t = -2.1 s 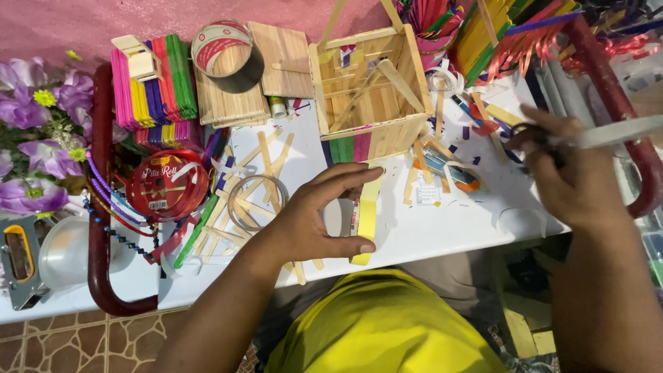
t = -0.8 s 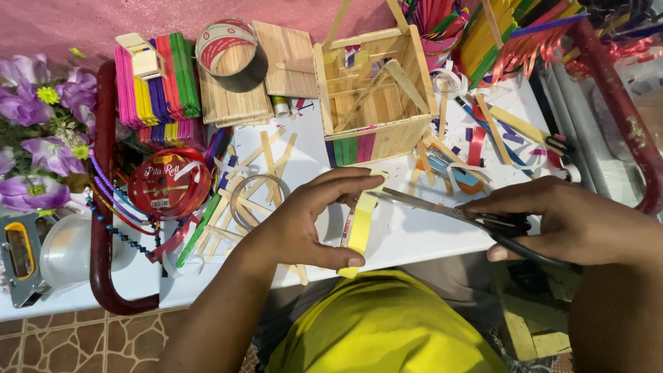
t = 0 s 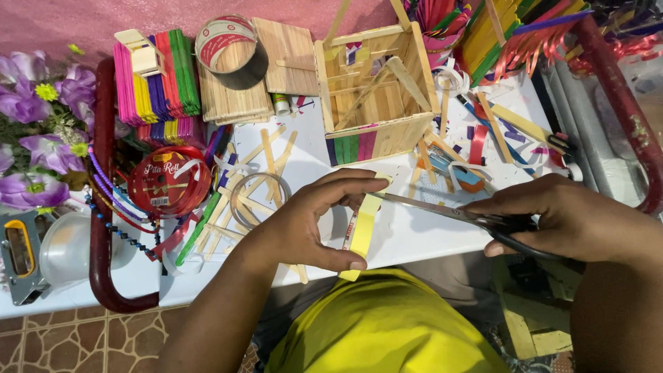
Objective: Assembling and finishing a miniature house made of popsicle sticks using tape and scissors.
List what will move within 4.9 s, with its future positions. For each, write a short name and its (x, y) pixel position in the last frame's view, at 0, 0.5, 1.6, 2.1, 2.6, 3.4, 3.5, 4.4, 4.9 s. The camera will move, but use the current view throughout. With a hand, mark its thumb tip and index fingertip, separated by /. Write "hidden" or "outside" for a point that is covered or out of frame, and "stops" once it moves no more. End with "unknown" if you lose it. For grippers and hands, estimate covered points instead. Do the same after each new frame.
black-handled scissors: (472, 219) (477, 219) (476, 171) (465, 177) (453, 178) (410, 221) (406, 220) (405, 216) (418, 223)
roll of yellow tape: (359, 226) (309, 213) (281, 178) stops
small piece of yellow tape: (382, 179) (326, 153) (416, 207) (414, 215) (413, 216) (339, 166) (340, 166) (345, 170) (350, 190)
left hand: (363, 264)/(382, 185) (323, 248)/(327, 158) (405, 287)/(416, 216) (402, 224)/(402, 213) (405, 221)/(402, 221) (333, 175)/(336, 178) (333, 174)/(337, 179) (340, 176)/(343, 179) (347, 187)/(346, 193)
right hand: (497, 257)/(464, 213) (501, 263)/(469, 213) (422, 221)/(439, 182) (421, 224)/(436, 189) (419, 227)/(429, 189) (417, 265)/(419, 218) (412, 262)/(413, 216) (411, 256)/(413, 212) (443, 251)/(433, 218)

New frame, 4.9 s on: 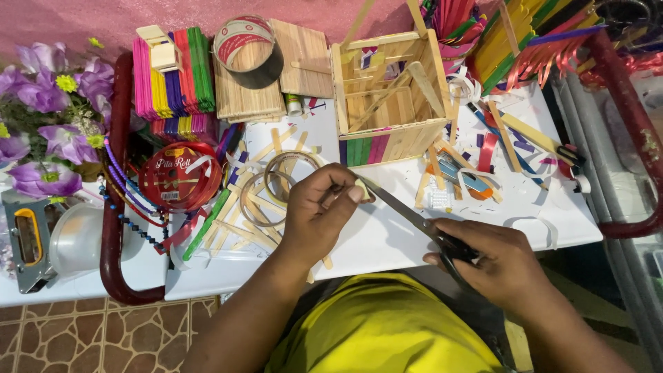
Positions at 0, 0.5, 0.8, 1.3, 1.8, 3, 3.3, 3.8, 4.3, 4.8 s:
black-handled scissors: (427, 227) (446, 243) (517, 217) (513, 142) (512, 145) (389, 208) (395, 207) stops
small piece of yellow tape: (362, 192) (369, 211) (371, 235) (356, 232) (359, 234) (387, 256) (396, 252) (475, 100) (486, 57) (482, 24)
popsicle stick house: (390, 98) (390, 98) (390, 98) (390, 98) (390, 98) (390, 98) (390, 98) (390, 98) (390, 107) (386, 114)
left hand: (360, 189)/(358, 194) (370, 207)/(364, 213) (370, 232)/(366, 236) (355, 229)/(347, 218) (356, 231)/(348, 222) (392, 259)/(336, 192) (400, 258)/(340, 194) (339, 162)/(324, 107) (348, 175)/(341, 158) (369, 208)/(365, 188)
right hand: (450, 257)/(441, 223) (459, 284)/(452, 240) (513, 251)/(521, 208) (527, 171)/(536, 147) (531, 181)/(541, 155) (407, 232)/(390, 223) (406, 249)/(399, 244) (458, 152)/(482, 111) (453, 138)/(488, 75) (466, 95)/(487, 42)

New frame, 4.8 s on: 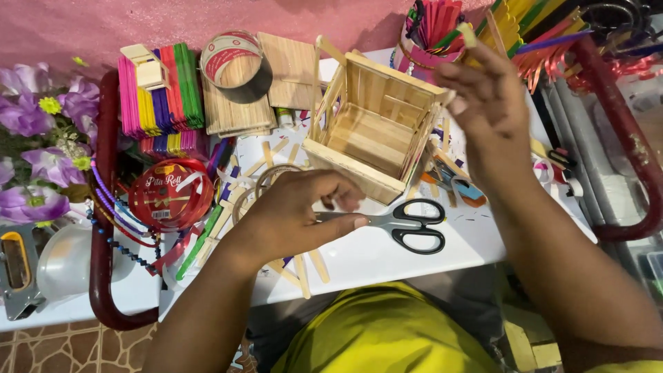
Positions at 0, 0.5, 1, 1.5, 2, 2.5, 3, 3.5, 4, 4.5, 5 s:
small piece of yellow tape: (467, 35) (459, 189) (445, 192) (432, 209) (411, 188) (398, 185) (394, 186) (397, 188) (399, 188) stops
left hand: (362, 222)/(357, 201) (438, 206)/(424, 178) (431, 192)/(423, 195) (423, 207)/(414, 214) (397, 197)/(400, 174) (393, 193)/(396, 173) (394, 191)/(397, 176) (393, 190)/(398, 183) (395, 192)/(398, 184) (396, 190)/(397, 181) (393, 190)/(401, 188)
right hand: (454, 105)/(473, 52) (485, 213)/(471, 188) (460, 190)/(478, 170) (438, 222)/(443, 216) (425, 199)/(423, 193) (418, 198)/(411, 190) (414, 197)/(406, 186) (412, 198)/(408, 189) (419, 200)/(411, 190) (410, 198)/(418, 198) (408, 192)/(415, 197)

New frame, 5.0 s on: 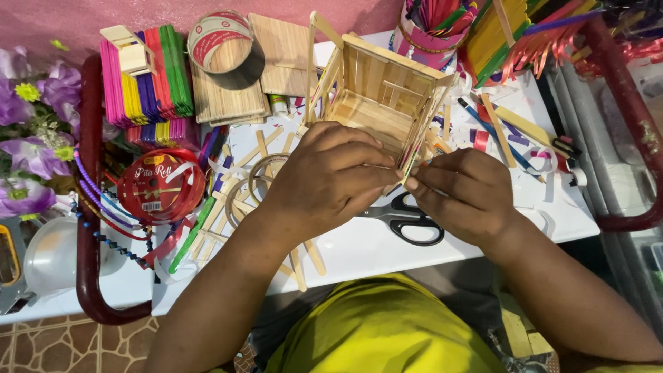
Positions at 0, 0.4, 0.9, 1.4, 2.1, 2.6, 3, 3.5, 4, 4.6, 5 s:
popsicle stick house: (378, 107) (378, 107) (378, 107) (378, 107) (375, 107) (371, 103) (384, 130) (372, 144) stops
pale yellow utility knife: (528, 128) (528, 128) (528, 128) (528, 128) (511, 119) (523, 119) (524, 141) (433, 147) (395, 146) stops
left hand: (391, 181)/(399, 179) (399, 187)/(395, 187) (412, 188)/(397, 180) (395, 180)/(399, 178) (389, 168)/(411, 178) (359, 168)/(400, 170) (351, 164)/(367, 156) (323, 166)/(335, 157) (322, 165)/(337, 154) stops
right hand: (407, 183)/(414, 188) (408, 182)/(410, 186) (411, 190)/(411, 182) (410, 190)/(408, 184) (518, 125)/(516, 110) (529, 131)/(529, 117) (536, 149)/(516, 128) (458, 159)/(437, 136) (414, 148)/(402, 133) (408, 141)/(401, 132) (410, 148)/(405, 133)

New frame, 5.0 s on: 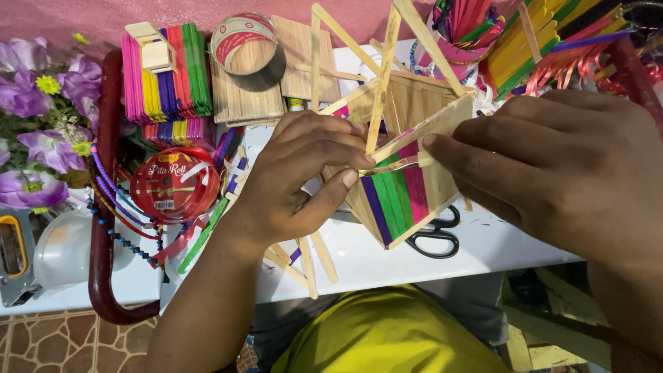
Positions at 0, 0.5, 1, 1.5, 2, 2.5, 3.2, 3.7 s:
popsicle stick house: (398, 154) (402, 152) (403, 152) (400, 148) (399, 133) (402, 133) stops
pale yellow utility knife: (427, 159) (429, 159) (435, 157) (473, 184) (417, 212) (415, 213) (424, 211) (424, 214)
left hand: (353, 173)/(369, 165) (354, 174)/(373, 168) (355, 175)/(374, 168) (360, 174)/(374, 166) (372, 179)/(382, 165) (376, 177)/(383, 165) (374, 180)/(386, 172) (372, 181)/(389, 174)
right hand: (440, 163)/(437, 147) (444, 161)/(436, 144) (452, 159)/(444, 143) (456, 181)/(457, 154) (380, 187)/(399, 173) (387, 188)/(398, 181) (413, 191)/(406, 196) (405, 212)/(400, 201)

